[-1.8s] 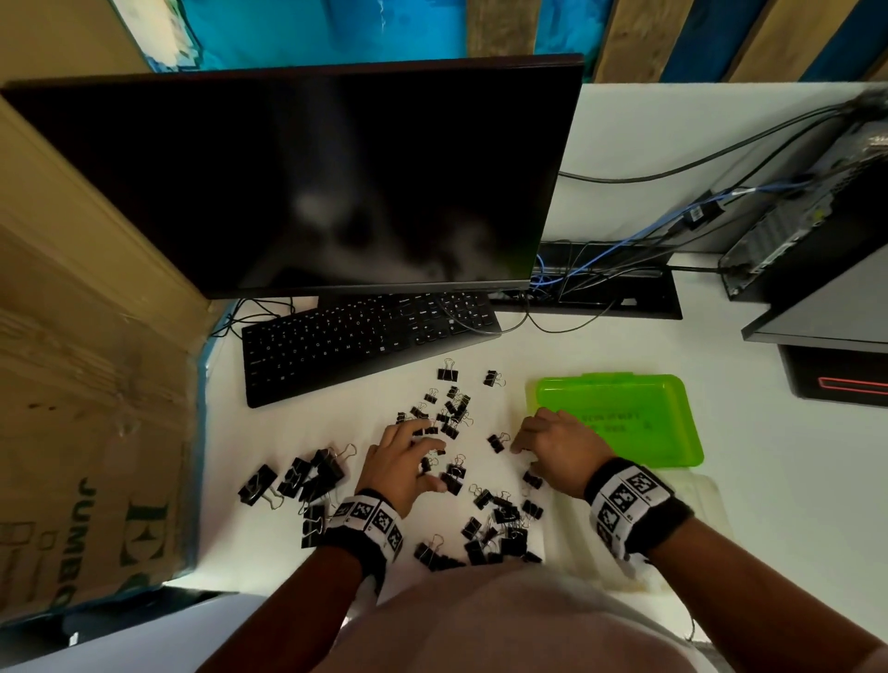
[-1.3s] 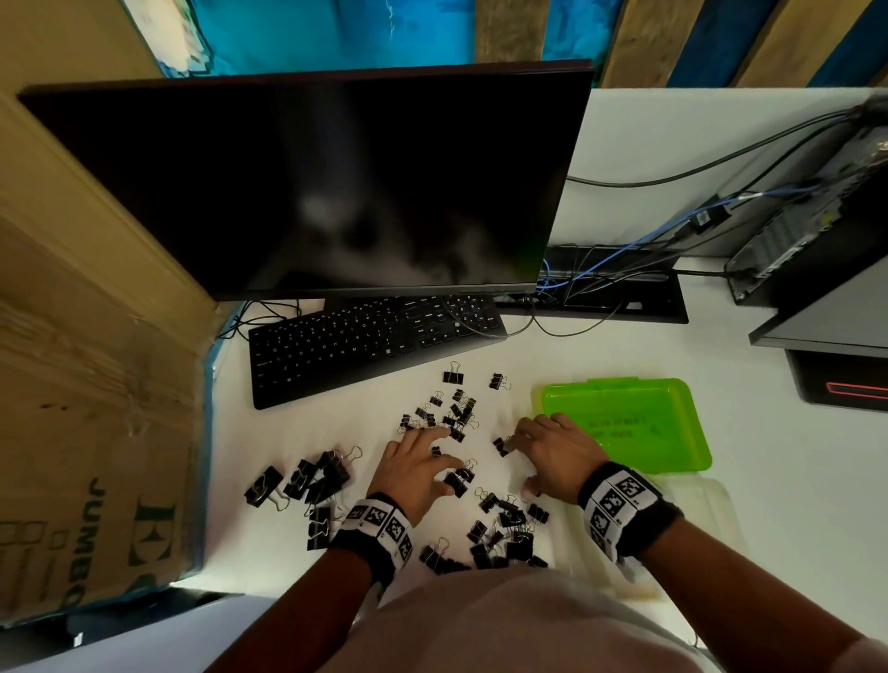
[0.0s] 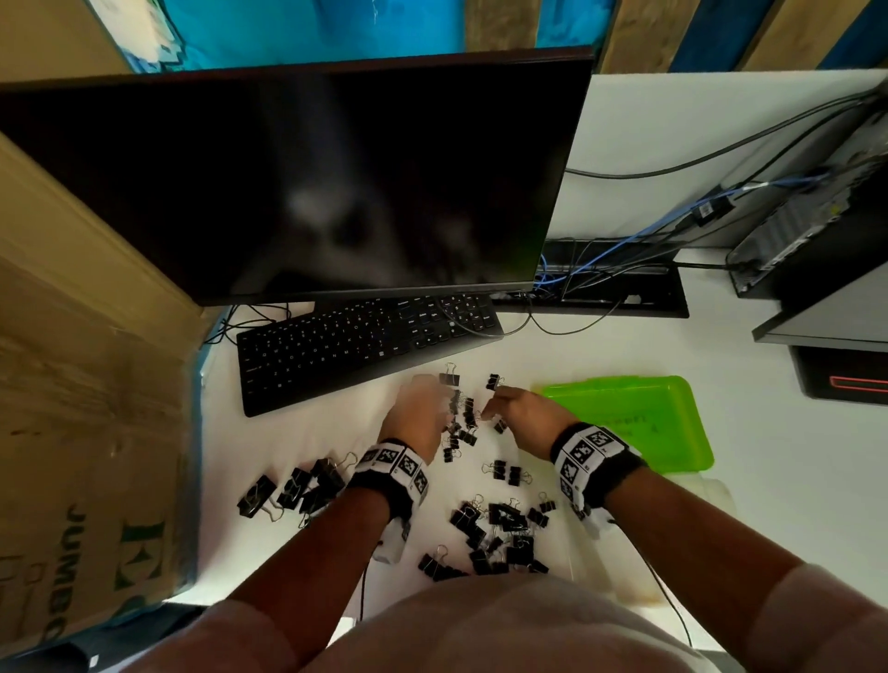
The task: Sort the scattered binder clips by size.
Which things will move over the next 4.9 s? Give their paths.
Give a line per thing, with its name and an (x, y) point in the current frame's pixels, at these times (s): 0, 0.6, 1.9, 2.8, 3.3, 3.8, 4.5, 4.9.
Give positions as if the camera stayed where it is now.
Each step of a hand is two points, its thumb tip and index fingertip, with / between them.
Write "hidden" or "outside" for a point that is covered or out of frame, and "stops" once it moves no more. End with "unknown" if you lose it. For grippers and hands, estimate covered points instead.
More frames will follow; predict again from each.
left hand: (447, 413)/(451, 394) (465, 386)/(472, 374) (449, 445)/(450, 409) (482, 480)/(489, 454) (480, 467)/(481, 464) (505, 399)/(515, 397) (453, 453)/(458, 434) (498, 505)/(495, 486)
right hand: (520, 417)/(482, 414) (543, 485)/(531, 479) (522, 423)/(490, 413) (511, 460)/(502, 459) (524, 382)/(516, 390) (558, 378)/(538, 375) (512, 496)/(498, 496) (530, 487)/(518, 489)

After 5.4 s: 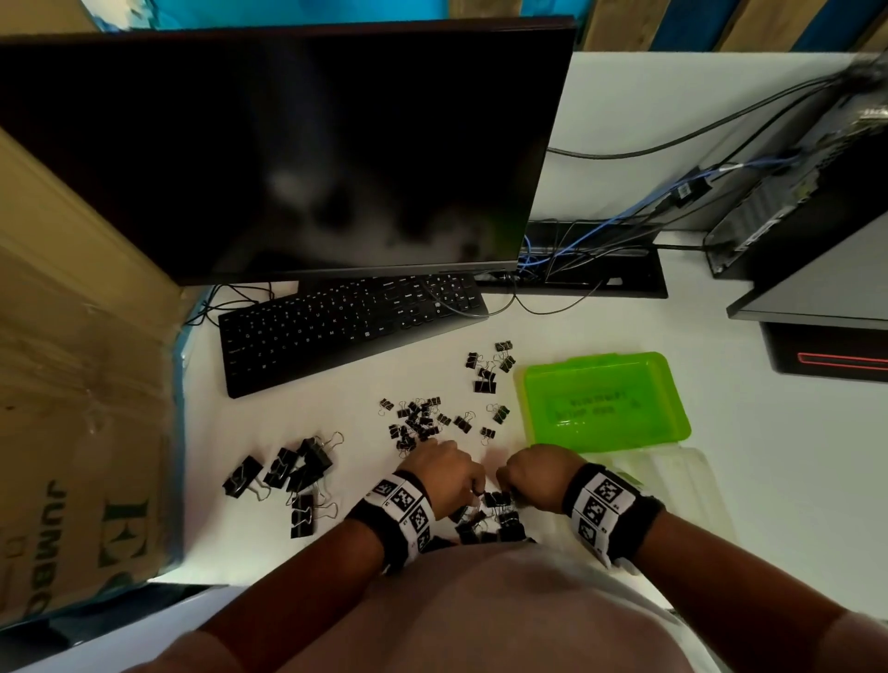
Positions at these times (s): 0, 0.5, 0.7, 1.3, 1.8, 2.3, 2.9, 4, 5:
left hand: (480, 495)/(480, 483) (492, 526)/(484, 494) (485, 512)/(483, 499) (465, 488)/(476, 482) (487, 509)/(495, 490) (514, 486)/(509, 475) (478, 378)/(494, 345) (415, 443)/(398, 387) (373, 440)/(385, 403)
right hand: (520, 490)/(514, 482) (523, 494)/(513, 473) (529, 484)/(518, 475) (521, 443)/(511, 441) (503, 362)/(495, 361) (539, 380)/(524, 383) (515, 422)/(491, 409) (486, 435)/(468, 434) (471, 378)/(455, 380)

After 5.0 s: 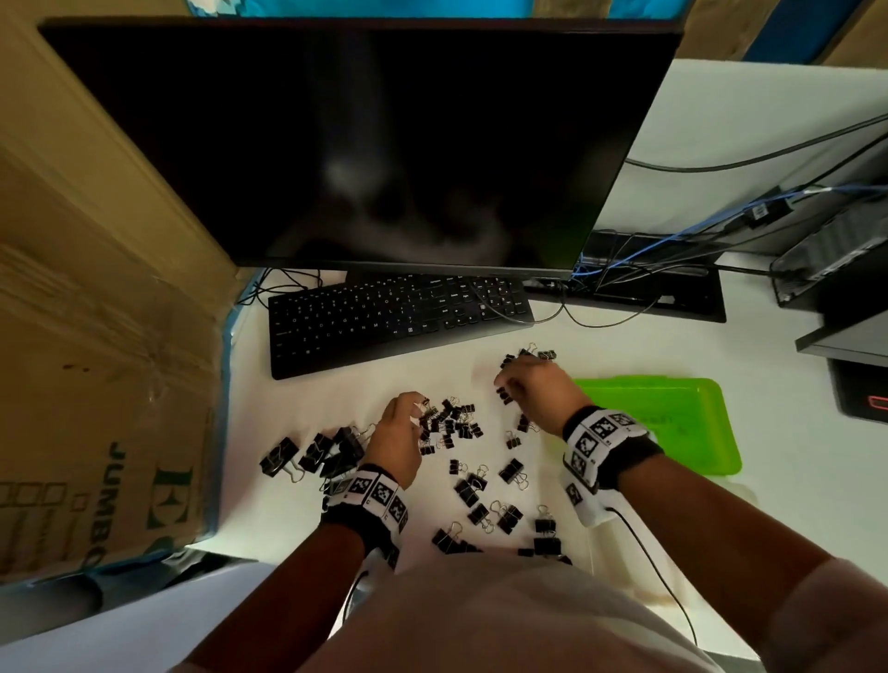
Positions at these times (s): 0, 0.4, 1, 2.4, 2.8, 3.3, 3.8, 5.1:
bunch of medium black binder clips: (493, 511) (493, 511) (493, 511) (497, 537) (498, 541) (502, 534) stops
left hand: (408, 436)/(424, 401) (444, 447)/(450, 417) (436, 441)/(410, 372) (454, 559)/(481, 497) (446, 528)/(476, 490) (490, 498)/(498, 482) (507, 463)/(499, 466) (524, 475)/(533, 455)
right hand: (513, 385)/(496, 385) (510, 388)/(486, 380) (516, 421)/(487, 414) (547, 536)/(513, 479) (538, 508)/(519, 502) (548, 463)/(529, 465) (550, 471)/(531, 467) (540, 433)/(517, 435)

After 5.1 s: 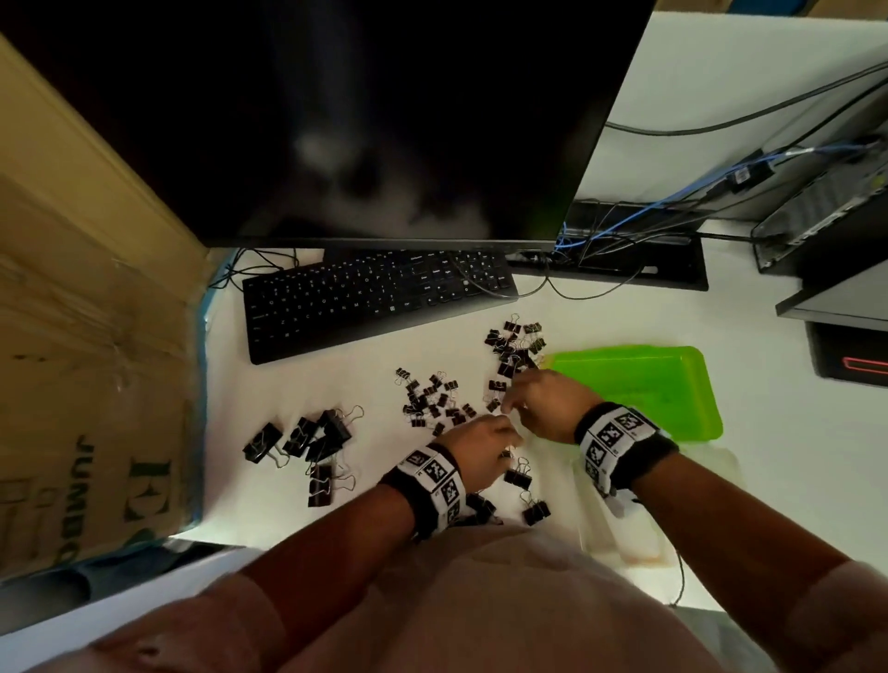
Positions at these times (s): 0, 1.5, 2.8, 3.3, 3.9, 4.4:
bunch of small black binder clips: (425, 400) (425, 400) (433, 407) (440, 412) stops
bunch of medium black binder clips: (502, 502) (480, 508) (501, 500) stops
left hand: (512, 449)/(520, 429) (438, 469)/(457, 456) (437, 440)/(405, 355) (451, 462)/(434, 366) (448, 448)/(437, 363) (459, 452)/(449, 375)
right hand: (526, 408)/(504, 410) (498, 521)/(485, 520) (544, 347)/(523, 331) (485, 432)/(460, 428) (505, 421)/(464, 421) (467, 440)/(452, 387)

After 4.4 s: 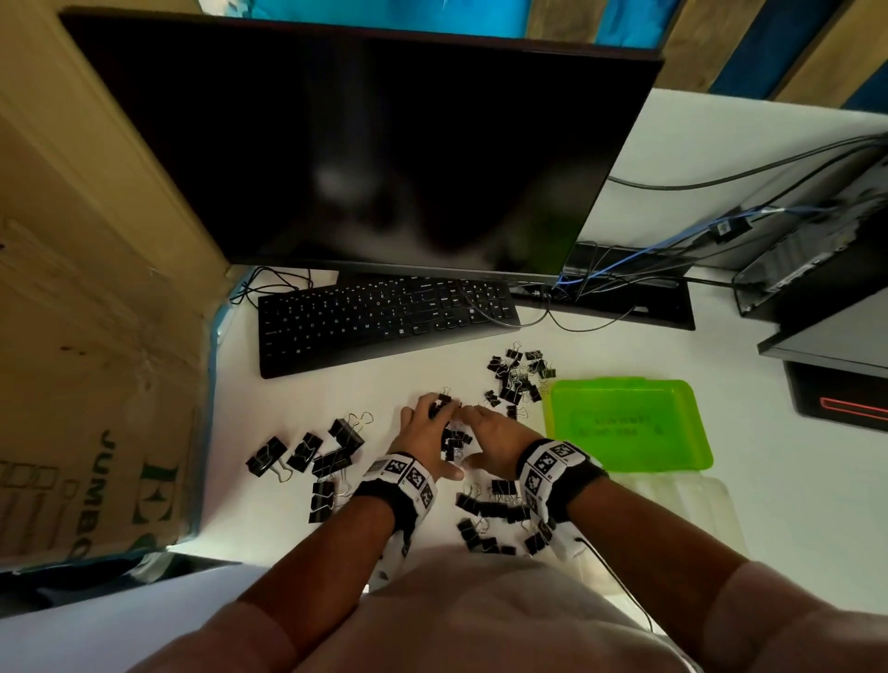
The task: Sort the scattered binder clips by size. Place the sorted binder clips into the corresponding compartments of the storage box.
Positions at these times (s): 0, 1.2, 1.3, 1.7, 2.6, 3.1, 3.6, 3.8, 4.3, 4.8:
bunch of small black binder clips: (447, 433) (431, 451) (439, 452) (481, 472) (582, 520) stops
bunch of small black binder clips: (461, 440) (496, 450) (518, 450) (604, 487) (576, 549) stops
left hand: (461, 473)/(454, 398) (438, 456)/(446, 451) (448, 459)/(456, 453) (549, 501)/(556, 497) (575, 523)/(599, 489) (441, 446)/(454, 406) (441, 461)/(451, 410) (538, 527)/(548, 498) (555, 513)/(558, 495) (451, 468)/(441, 391)
right hand: (470, 461)/(457, 409) (490, 474)/(480, 457) (507, 473)/(499, 455) (591, 510)/(589, 490) (642, 544)/(628, 525) (628, 529)/(606, 484) (592, 525)/(598, 465) (593, 524)/(598, 462) (578, 518)/(595, 459) (518, 453)/(504, 429)

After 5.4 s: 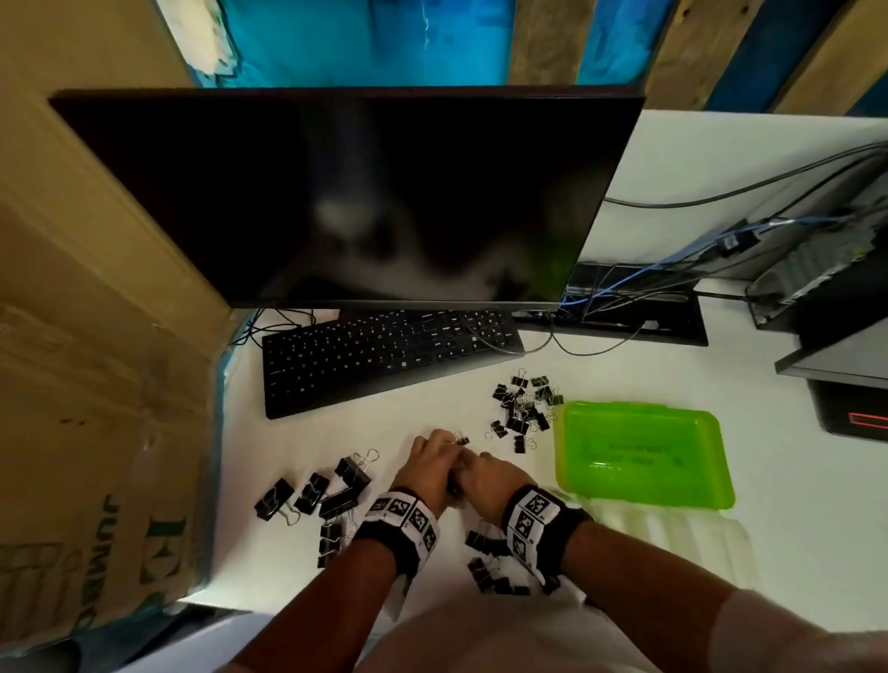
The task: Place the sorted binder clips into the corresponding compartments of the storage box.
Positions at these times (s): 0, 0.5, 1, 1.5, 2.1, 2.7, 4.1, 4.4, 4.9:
few tiny black binder clips: (452, 483) (453, 484) (589, 543) (602, 560) hidden hidden hidden hidden hidden
bunch of medium black binder clips: (497, 562) (497, 562) (497, 562) (497, 562) (497, 562) (497, 562) (494, 567) (495, 553) (502, 540)
left hand: (456, 496)/(467, 457) (455, 482)/(463, 475) (576, 533)/(600, 531) (588, 564)/(622, 507) (516, 473)/(549, 461) (457, 467)/(480, 473) (508, 603)/(503, 535) (501, 575)/(492, 544) (506, 560)/(497, 486)
right hand: (462, 483)/(457, 463) (484, 486)/(482, 486) (616, 519)/(611, 529) (641, 557)/(634, 555) (652, 589)/(649, 576) (639, 559)/(653, 556) (518, 581)/(499, 536) (524, 590)/(507, 538) (507, 523)/(504, 498)

